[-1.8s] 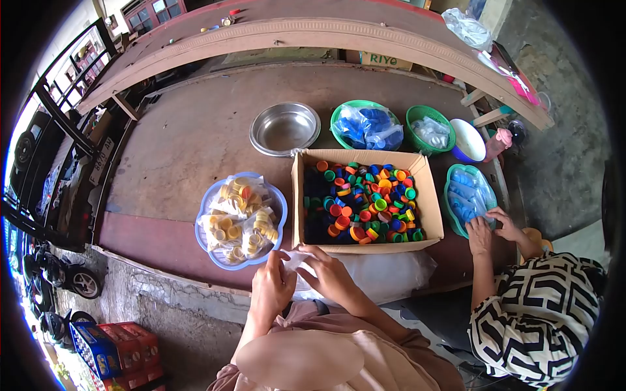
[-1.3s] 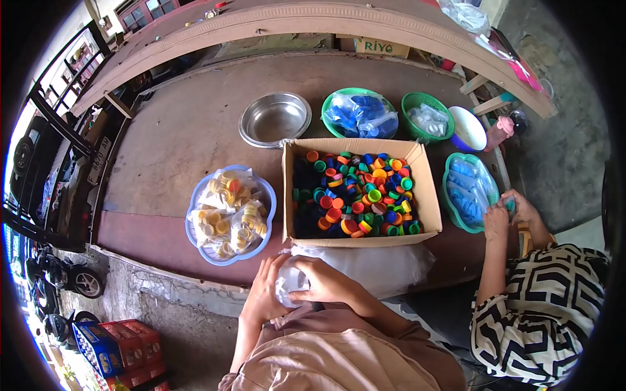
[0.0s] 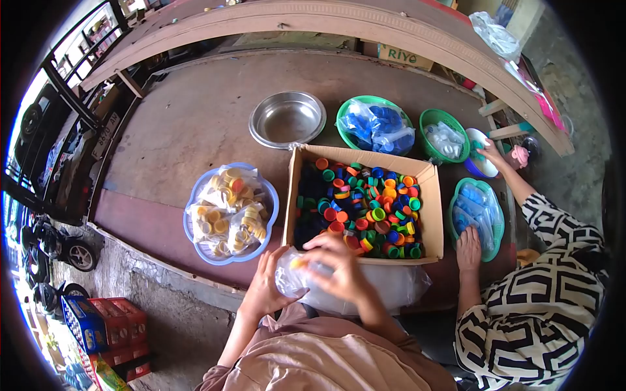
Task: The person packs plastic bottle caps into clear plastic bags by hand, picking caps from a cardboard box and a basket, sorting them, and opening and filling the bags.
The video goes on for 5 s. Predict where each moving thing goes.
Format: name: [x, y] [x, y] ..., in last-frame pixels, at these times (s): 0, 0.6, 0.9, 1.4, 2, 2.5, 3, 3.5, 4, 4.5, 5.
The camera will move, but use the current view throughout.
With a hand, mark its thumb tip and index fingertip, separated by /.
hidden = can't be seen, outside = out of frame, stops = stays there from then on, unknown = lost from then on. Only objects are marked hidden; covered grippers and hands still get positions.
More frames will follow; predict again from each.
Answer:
small clear plastic bag: [291, 275] [286, 284] [285, 277] [270, 272] [281, 269] [267, 274] [282, 273] stops
pale yellow bottle cap: [297, 264] [281, 267] [274, 269] [264, 271] [275, 267] [262, 272] [276, 269] [273, 267] [274, 268] [274, 268] hidden
pale yellow bottle cap: hidden hidden hidden hidden hidden [322, 233] [321, 232] [314, 218] [284, 267] [285, 271] hidden
yellow bottle cap: hidden hidden hidden hidden hidden hidden hidden [315, 233] [315, 233] [325, 229] [286, 262]
left hand: [304, 291]/[286, 247] [288, 303]/[286, 265] [290, 289]/[280, 251] [279, 284]/[264, 248] [290, 281]/[277, 244] [277, 285]/[261, 251] [290, 284]/[280, 246] [288, 279]/[274, 242] [291, 280]/[276, 243] [287, 284]/[274, 243] [292, 279]/[277, 240]
right hand: [306, 268]/[309, 259] [290, 285]/[292, 279] [306, 267]/[300, 258] [382, 203]/[380, 189] [312, 245]/[302, 225] [351, 222]/[348, 211] [327, 233]/[324, 222] [316, 219]/[318, 224] [313, 228]/[313, 222] [329, 237]/[325, 222] [289, 274]/[287, 254]

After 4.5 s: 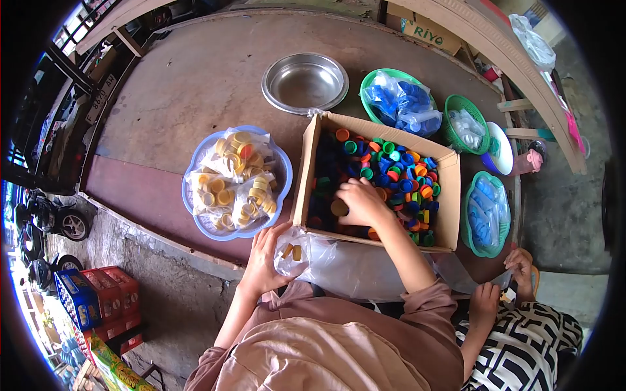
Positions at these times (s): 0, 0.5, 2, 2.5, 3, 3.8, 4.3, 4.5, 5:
small clear plastic bag: [292, 253] [295, 254] [295, 253] [276, 276] [224, 278] [237, 283] [256, 255] [258, 247] [263, 252]
yellow bottle cap: [339, 207] [304, 248] [292, 247] hidden hidden hidden hidden hidden hidden
left hand: [300, 268]/[289, 223] [306, 264]/[293, 221] [304, 265]/[297, 225] [289, 285]/[274, 246] [186, 305]/[153, 256] [258, 299]/[218, 258] [269, 272]/[244, 224] [270, 265]/[247, 215] [275, 276]/[255, 218]
right hand: [344, 217]/[341, 199] [309, 262]/[308, 240] [298, 257]/[295, 248] [283, 268]/[277, 256] [221, 282]/[225, 267] [240, 286]/[237, 266] [292, 259]/[294, 237] [369, 210]/[365, 194] [401, 193]/[405, 185]

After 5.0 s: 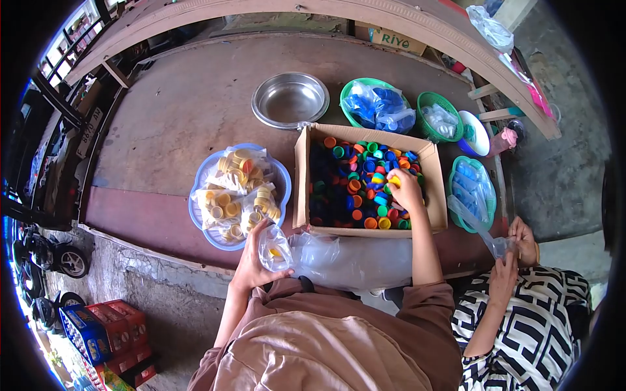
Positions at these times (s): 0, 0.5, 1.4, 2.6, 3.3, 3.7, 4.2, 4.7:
yellow bottle cap: [394, 182] [387, 181] [371, 180] hidden hidden hidden hidden hidden
left hand: [289, 272]/[265, 221] [286, 269]/[267, 220] [288, 269]/[270, 221] [296, 268]/[285, 227] [296, 269]/[266, 232] [286, 268]/[261, 230] [284, 261]/[272, 217] [283, 258]/[268, 217]
right hand: [389, 185]/[391, 177] [366, 187]/[363, 178] [375, 183]/[370, 172] [290, 255]/[286, 245] [333, 214]/[324, 192] [370, 186]/[368, 182] [320, 218]/[315, 189] [367, 182]/[368, 177]

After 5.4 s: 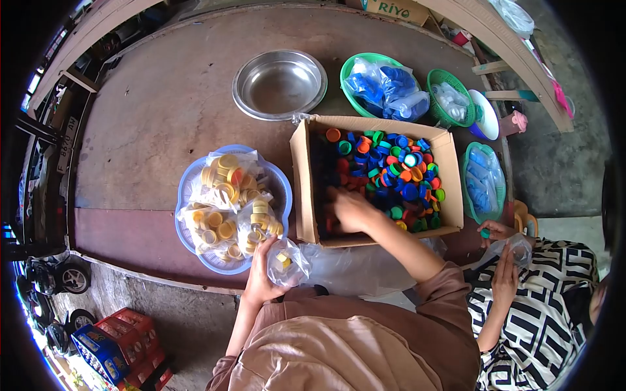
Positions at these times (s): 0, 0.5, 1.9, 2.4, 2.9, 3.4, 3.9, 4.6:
right hand: [338, 226]/[330, 212] [378, 192]/[376, 185] [397, 194]/[398, 180] [323, 180]/[322, 152] [366, 212]/[368, 161] [349, 172]/[348, 158] [365, 184]/[363, 169] [334, 162]/[336, 146]

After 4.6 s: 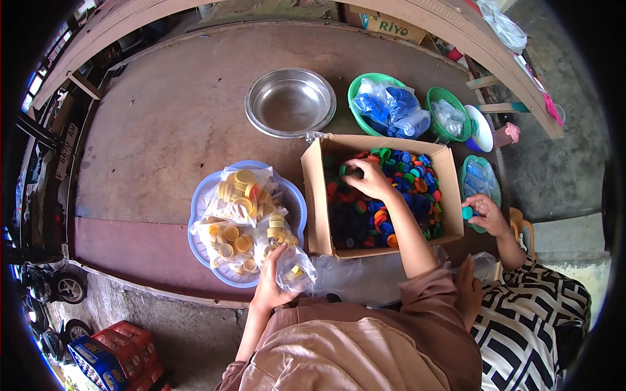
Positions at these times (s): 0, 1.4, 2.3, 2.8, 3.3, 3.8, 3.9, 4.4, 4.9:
small clear plastic bag: [295, 271] [299, 275] [298, 275] [300, 276] [298, 276] [308, 281] [308, 282] [306, 283] [310, 267]
left hand: [305, 285]/[282, 245] [309, 288]/[287, 249] [306, 289]/[285, 250] [308, 289]/[287, 250] [307, 288]/[284, 250] [315, 296]/[300, 257] [316, 295]/[299, 258] [313, 296]/[293, 256] [315, 280]/[297, 239]
right hand: [344, 179]/[346, 164] [369, 217]/[368, 213] [390, 191]/[396, 188] [392, 198]/[396, 198] [389, 185]/[403, 176] [352, 211]/[353, 189] [342, 218]/[344, 195] [409, 182]/[410, 170] [385, 170]/[396, 162]

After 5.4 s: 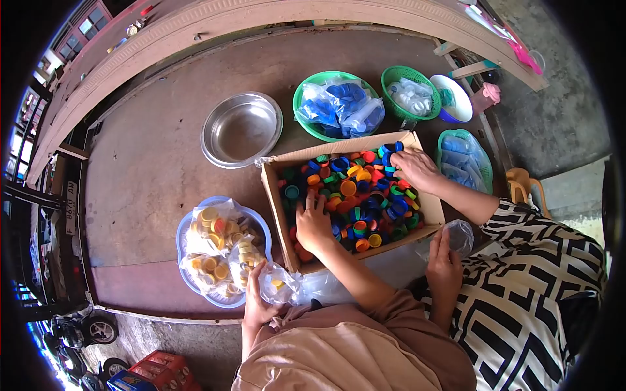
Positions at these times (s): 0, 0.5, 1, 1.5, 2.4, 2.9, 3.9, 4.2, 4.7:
right hand: [300, 221]/[302, 203] [346, 161]/[352, 156] [309, 200]/[318, 190] [312, 212]/[321, 199] [318, 197]/[339, 179] [327, 214]/[332, 198] [378, 196]/[391, 202] [344, 202]/[368, 189] [316, 213]/[320, 195]

